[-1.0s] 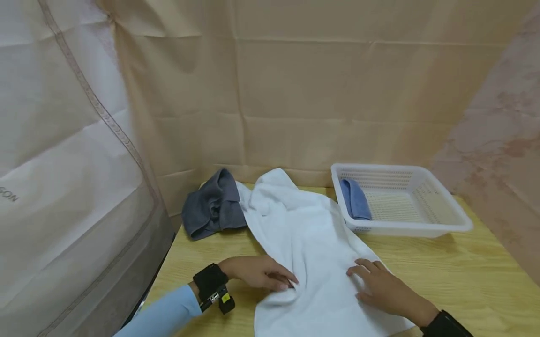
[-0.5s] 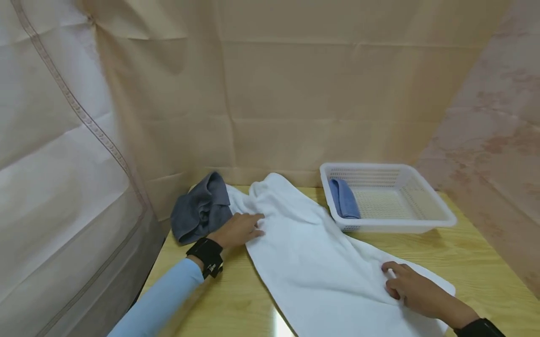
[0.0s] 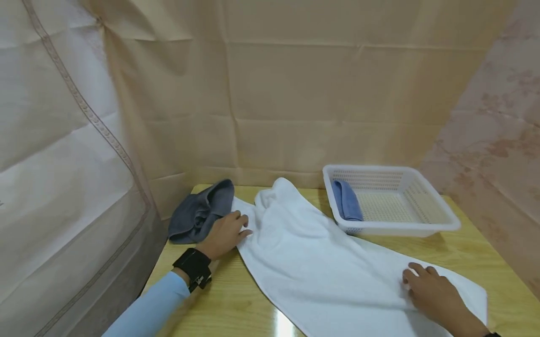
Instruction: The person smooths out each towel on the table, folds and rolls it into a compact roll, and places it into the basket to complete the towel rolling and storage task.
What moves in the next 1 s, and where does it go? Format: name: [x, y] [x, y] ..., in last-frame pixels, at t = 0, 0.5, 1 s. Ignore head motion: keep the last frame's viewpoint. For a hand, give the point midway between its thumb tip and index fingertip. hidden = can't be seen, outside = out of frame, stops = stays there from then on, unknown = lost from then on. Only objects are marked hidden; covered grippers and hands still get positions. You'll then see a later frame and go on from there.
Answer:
white towel: [337, 271] [343, 270] [349, 285]
left hand: [251, 233] [239, 233] [253, 234]

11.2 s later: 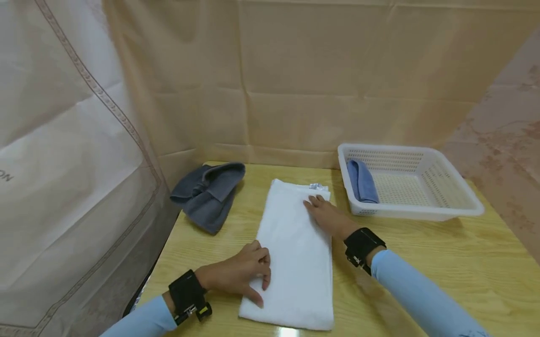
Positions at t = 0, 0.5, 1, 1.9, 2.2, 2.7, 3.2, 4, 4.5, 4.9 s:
white towel: [295, 251] [301, 243] [300, 243] [301, 244] [301, 242] [301, 238] [300, 237] stops
left hand: [264, 296] [289, 289] [269, 312] [274, 311] [279, 295] [271, 281] [275, 288] [276, 268] [276, 267] [275, 274]
right hand: [312, 207] [313, 213] [332, 309] [332, 312] [335, 298] [336, 281] [332, 288] [333, 273] [336, 274] [332, 280]

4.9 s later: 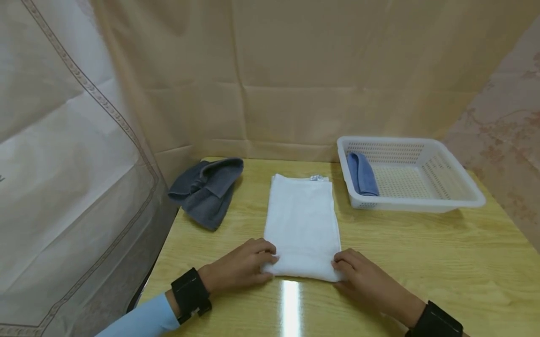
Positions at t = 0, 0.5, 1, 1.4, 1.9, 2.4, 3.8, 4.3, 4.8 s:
left hand: [276, 270] [275, 264] [276, 256] [276, 264] [274, 263] [276, 254] [275, 256] [276, 257] [276, 249]
right hand: [333, 275] [335, 271] [333, 264] [332, 267] [333, 270] [333, 260] [330, 258] [332, 258] [332, 252]

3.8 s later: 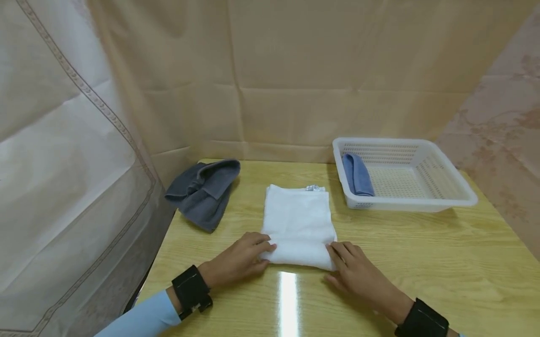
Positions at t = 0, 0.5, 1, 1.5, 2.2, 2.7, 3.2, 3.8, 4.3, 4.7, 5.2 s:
white towel: [298, 231] [297, 236] [297, 235] [296, 235] [297, 235] [298, 241] stops
left hand: [272, 257] [273, 257] [273, 249] [272, 255] [270, 253] [270, 250] [270, 249] [270, 261] [271, 252] [271, 245] [271, 252]
right hand: [327, 257] [328, 258] [328, 251] [329, 261] [333, 257] [331, 256] [332, 256] [326, 264] [329, 256] [329, 246] [328, 253]

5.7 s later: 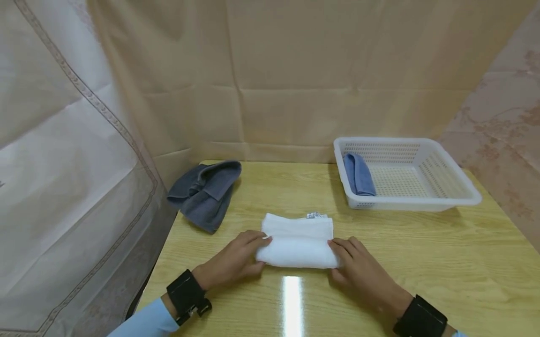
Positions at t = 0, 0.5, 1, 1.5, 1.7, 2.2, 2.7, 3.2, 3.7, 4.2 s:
left hand: [269, 251] [274, 244] [272, 242] [274, 243] [273, 242] [273, 246] [278, 246] [284, 253] [283, 252] [284, 241]
right hand: [331, 256] [329, 249] [330, 249] [329, 249] [326, 252] [327, 250] [327, 247] [323, 249] [313, 252] [316, 243]

